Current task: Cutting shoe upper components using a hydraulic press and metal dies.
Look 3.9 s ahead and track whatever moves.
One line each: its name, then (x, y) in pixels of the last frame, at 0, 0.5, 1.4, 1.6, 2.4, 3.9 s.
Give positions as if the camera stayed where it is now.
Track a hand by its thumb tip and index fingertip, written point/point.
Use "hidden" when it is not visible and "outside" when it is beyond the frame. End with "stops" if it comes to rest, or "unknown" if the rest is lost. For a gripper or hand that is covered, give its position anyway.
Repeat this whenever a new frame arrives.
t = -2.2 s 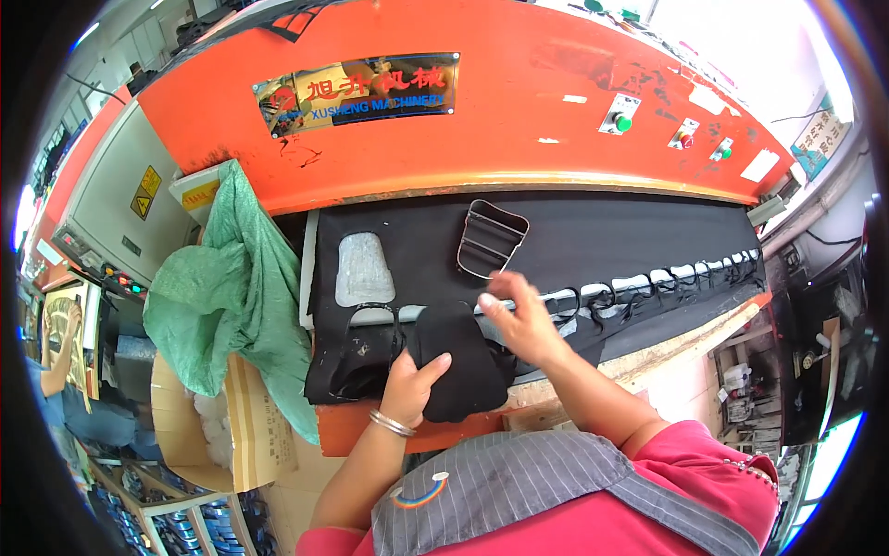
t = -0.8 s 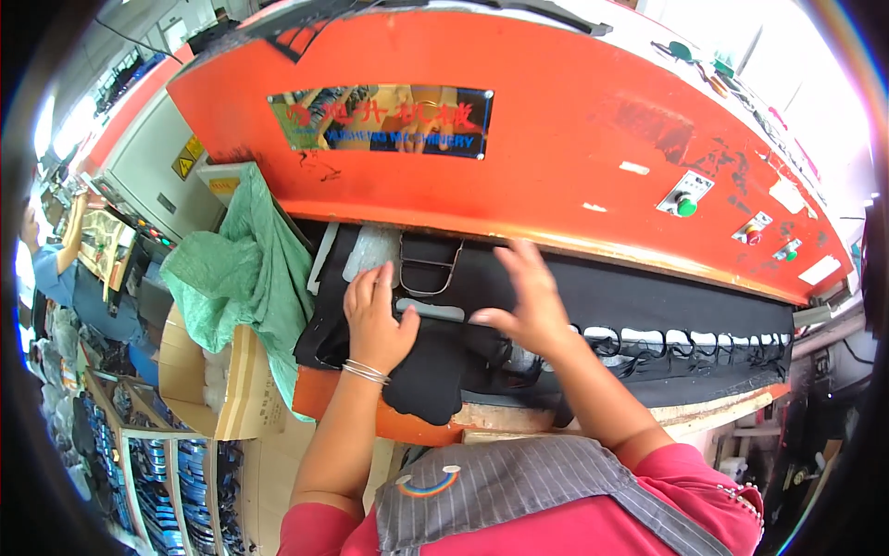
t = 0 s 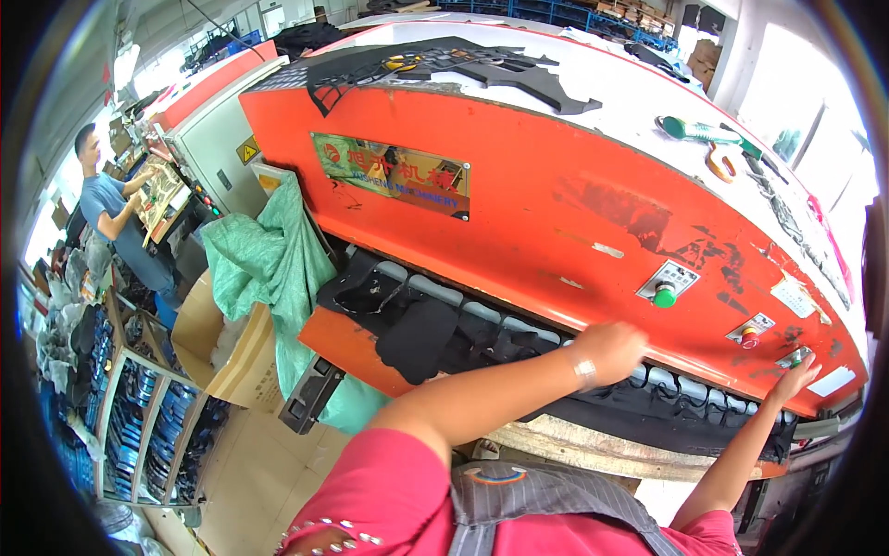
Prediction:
metal cutting die: hidden hidden (395, 297) (385, 280) (422, 420) hidden
black cut fabric piece: hidden hidden hidden (385, 339) (411, 385) (303, 413)
sliding press table with black fabric: (535, 375) (510, 375) (390, 411) stops
left hand: (641, 351)/(628, 353) (491, 410)/(483, 410) (396, 386)/(374, 342) (405, 387)/(366, 330) (401, 394)/(423, 372) (289, 412)/(303, 403)
right hand: (814, 356)/(819, 363) (580, 311)/(592, 288) (413, 322)/(426, 327) (406, 312)/(425, 315) (438, 436)/(436, 408) (432, 366)/(439, 359)

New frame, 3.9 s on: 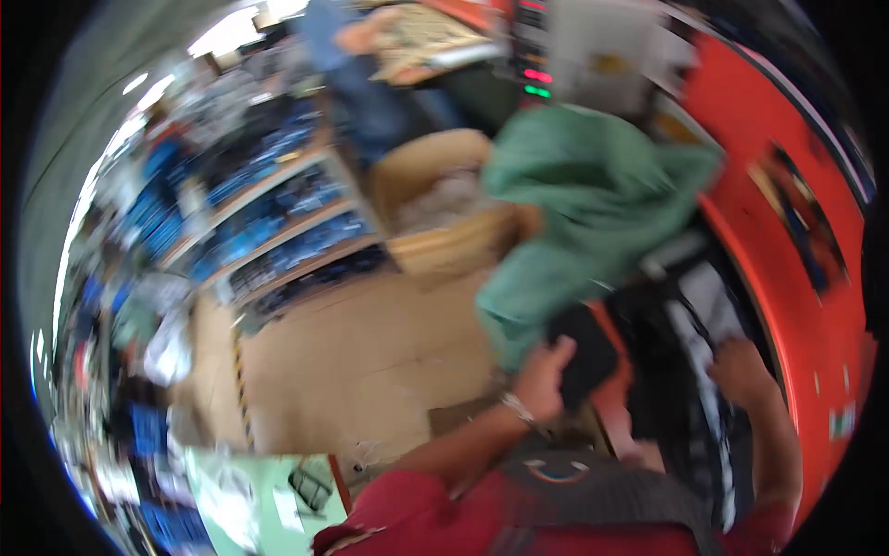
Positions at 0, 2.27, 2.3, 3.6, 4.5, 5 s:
metal cutting die: hidden (747, 403) (747, 403) (732, 369) (740, 358) hidden
black cut fabric piece: (583, 354) (649, 429) (649, 434) hidden hidden hidden
sliding press table with black fabric: (694, 403) (694, 403) (694, 403) (694, 403) (741, 445) (752, 447)
right hand: (715, 378)/(721, 376) (662, 393)/(666, 390) (659, 396)/(665, 390) (702, 404)/(728, 395) (745, 433)/(774, 413) unknown

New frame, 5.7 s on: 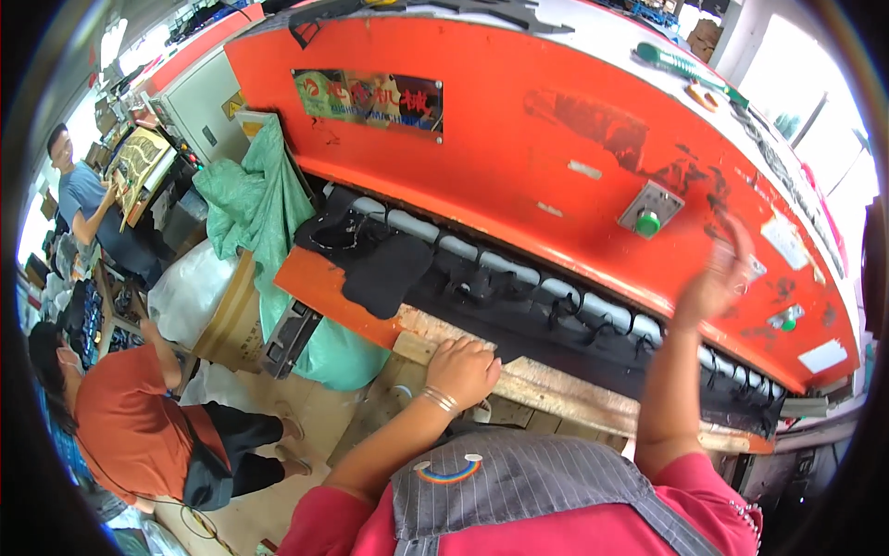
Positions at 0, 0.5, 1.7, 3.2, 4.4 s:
metal cutting die: hidden (439, 257) (444, 422) (501, 276) hidden
sliding press table with black fabric: (528, 327) (505, 349) (475, 372) (537, 349) (527, 324)
left hand: (498, 365)/(487, 366) (443, 373)/(441, 369) (447, 446)/(445, 385) (462, 300)/(462, 263) (533, 352)/(521, 354)
right hand: (719, 240)/(729, 220) (434, 298)/(440, 280) (454, 411)/(450, 383) (502, 339)/(537, 289) (548, 390)/(551, 361)

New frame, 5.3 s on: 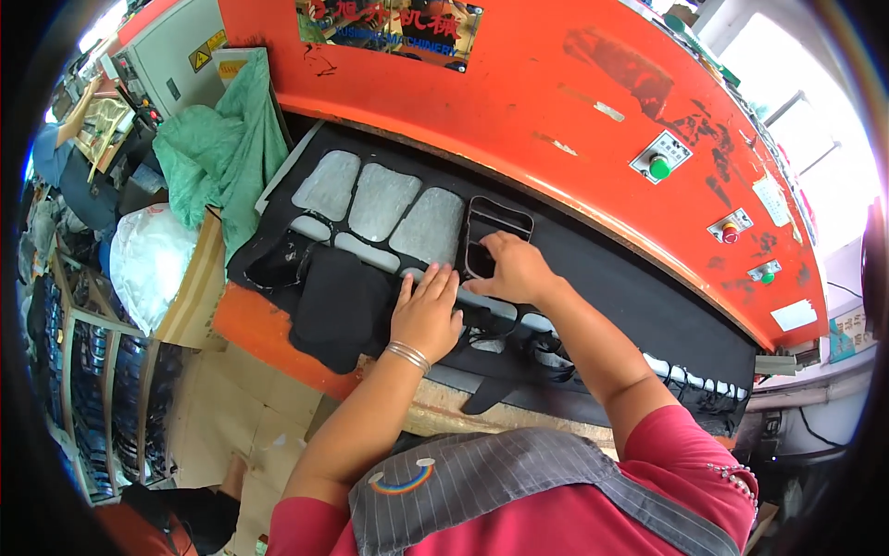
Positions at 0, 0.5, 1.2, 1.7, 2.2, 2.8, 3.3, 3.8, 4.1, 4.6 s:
metal cutting die: (496, 236) (490, 346) (565, 265) (540, 252) (558, 230) (558, 230) (558, 230) (558, 230) (550, 246) (526, 336)
sliding press table with black fabric: (514, 306) (514, 306) (514, 306) (514, 306) (545, 296) (606, 263) (561, 267) (545, 289) (536, 302) (536, 302)
left hand: (456, 314)/(452, 274) (448, 383)/(447, 298) (490, 278)/(493, 259) (492, 282)/(498, 261) (490, 247)/(497, 227) (645, 198)/(621, 205) (523, 285)/(510, 285) (507, 314)/(496, 309) (489, 305)/(489, 274) (525, 335)/(525, 303)
right hand: (471, 286)/(488, 246) (490, 334)/(459, 314) (547, 315)/(570, 253) (523, 301)/(547, 272) (544, 278)/(573, 240) (779, 272)/(786, 280) (537, 324)/(548, 296) (529, 296)/(537, 276) (493, 250)/(519, 247) (509, 368)/(510, 346)

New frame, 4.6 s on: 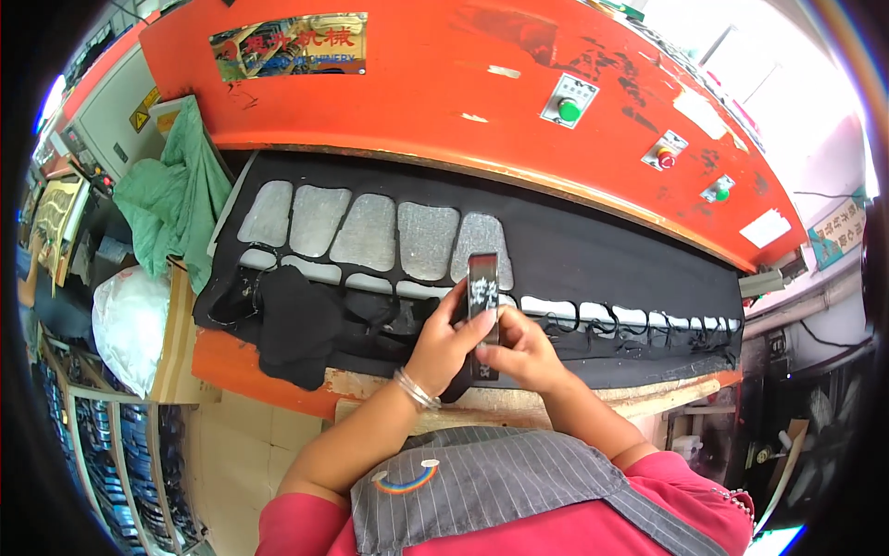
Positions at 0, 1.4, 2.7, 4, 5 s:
metal cutting die: (482, 303) (534, 240) hidden (577, 325) (642, 297)
black cut fabric piece: hidden hidden hidden (559, 341) (459, 355)
sliding press table with black fabric: (486, 285) (486, 285) (531, 272) (504, 307) (504, 307)
left hand: (485, 309)/(480, 283) (504, 289)/(506, 261) (512, 307)/(496, 311) (575, 389)/(547, 292) (448, 354)/(454, 336)
right hand: (479, 349)/(474, 327) (527, 294)/(549, 250) (542, 332)/(548, 294) (594, 326)/(569, 300) (521, 246)/(534, 230)

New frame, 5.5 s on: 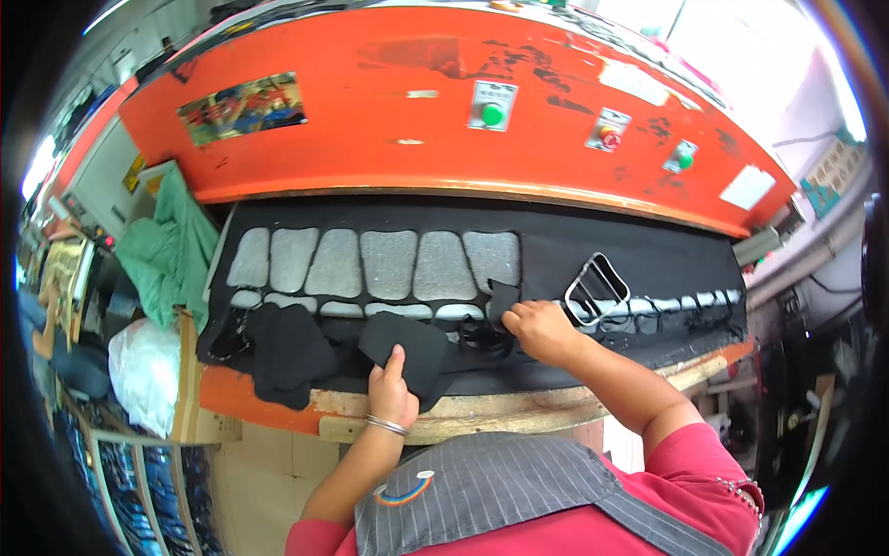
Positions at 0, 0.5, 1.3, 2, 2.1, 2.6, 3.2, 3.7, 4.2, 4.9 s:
orange-handled scissors: (511, 4) (511, 4) (511, 4) (561, 28) (569, 33) (605, 131) (629, 283) (536, 324) (528, 314) (569, 370)
black cut fabric piece: (407, 354) (388, 350) hidden hidden hidden hidden hidden hidden hidden hidden
black fabric flap: (501, 302) (517, 252) (501, 265) (481, 252) (480, 251) (481, 249) (479, 246) (474, 246) (476, 243) (475, 322)
green-handled tool: outside outside outside (502, 6) (529, 10) outside stops
left hand: (400, 348)/(406, 337) (374, 345)/(378, 332) (495, 273)/(487, 228) (487, 249)/(474, 252) (487, 248)/(474, 254) (487, 249)/(475, 248) (487, 249)/(476, 256) (480, 249)/(473, 257) (486, 246)/(477, 254) (484, 323)/(464, 313)
right hand: (517, 330)/(517, 328) (525, 261)/(533, 259) (525, 257)/(515, 251) (516, 18)/(530, 19) (547, 27)/(555, 29) (635, 7)/(634, 4) (644, 292)/(616, 290) (545, 299)/(516, 347) (535, 289)/(508, 331) (518, 345)/(525, 275)

